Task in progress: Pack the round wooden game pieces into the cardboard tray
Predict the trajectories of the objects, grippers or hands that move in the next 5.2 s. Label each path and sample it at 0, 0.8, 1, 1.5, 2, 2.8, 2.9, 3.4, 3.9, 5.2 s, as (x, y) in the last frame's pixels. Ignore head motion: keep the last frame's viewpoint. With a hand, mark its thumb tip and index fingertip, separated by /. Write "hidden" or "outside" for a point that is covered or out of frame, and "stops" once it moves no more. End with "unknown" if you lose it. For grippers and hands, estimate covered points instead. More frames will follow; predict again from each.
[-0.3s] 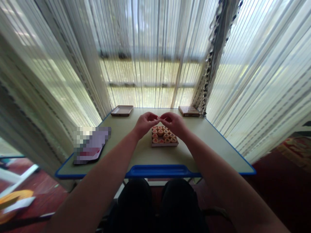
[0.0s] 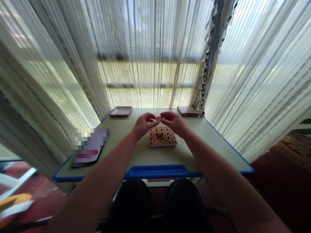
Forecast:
round wooden game piece: (158, 118) (159, 120) (159, 121) (158, 137) stops
left hand: (160, 123)/(157, 118) (160, 123)/(160, 119) (160, 124)/(160, 120) (154, 125)/(157, 122) (154, 124)/(156, 123) (154, 124)/(155, 124) (154, 124)/(155, 124) (149, 126)/(150, 125) (158, 116)/(158, 116) (164, 113)/(162, 111)
right hand: (160, 120)/(159, 116) (159, 122)/(159, 119) (159, 123)/(160, 121) (159, 138)/(159, 135) (159, 139)/(160, 138) (159, 137)/(160, 137) (159, 135)/(160, 135) (176, 120)/(174, 117) (167, 120)/(165, 119) (169, 117)/(168, 114)

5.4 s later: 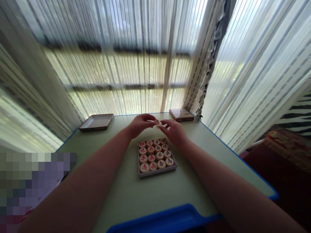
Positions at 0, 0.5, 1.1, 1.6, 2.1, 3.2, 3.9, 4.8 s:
round wooden game piece: (159, 126) (159, 123) (159, 123) (158, 124) (154, 149) (153, 156) stops
left hand: (157, 124)/(157, 120) (157, 126)/(158, 121) (158, 126)/(158, 123) (156, 127)/(158, 123) (142, 148)/(148, 146) (142, 151)/(149, 152) (142, 163)/(147, 145) (133, 141)/(137, 138)
right hand: (161, 126)/(160, 122) (161, 124)/(160, 122) (160, 125)/(159, 122) (159, 126)/(160, 123) (154, 156)/(155, 149) (156, 167)/(154, 162) (155, 154)/(154, 151) (163, 125)/(160, 122)

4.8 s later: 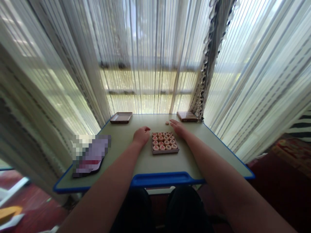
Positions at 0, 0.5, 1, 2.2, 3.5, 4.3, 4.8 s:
round wooden game piece: (167, 123) (173, 127) (160, 137) (160, 135) hidden hidden hidden
left hand: (147, 132)/(150, 131) (148, 131)/(150, 130) (159, 137)/(159, 134) (158, 137)/(157, 134) (148, 134)/(153, 130) (162, 152)/(159, 131) (162, 147)/(158, 131)
right hand: (170, 123)/(168, 121) (173, 126)/(174, 126) (162, 139)/(161, 135) (161, 136)/(160, 132) (169, 131)/(168, 131) (169, 138)/(166, 136) (170, 138)/(167, 136)

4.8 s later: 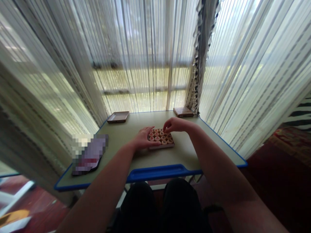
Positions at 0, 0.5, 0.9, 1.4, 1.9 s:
left hand: (159, 142)/(155, 127) (153, 129)/(152, 126) stops
right hand: (166, 133)/(163, 131) (166, 142)/(164, 141) (166, 141)/(163, 138) (166, 144)/(162, 140) (165, 139)/(161, 137)

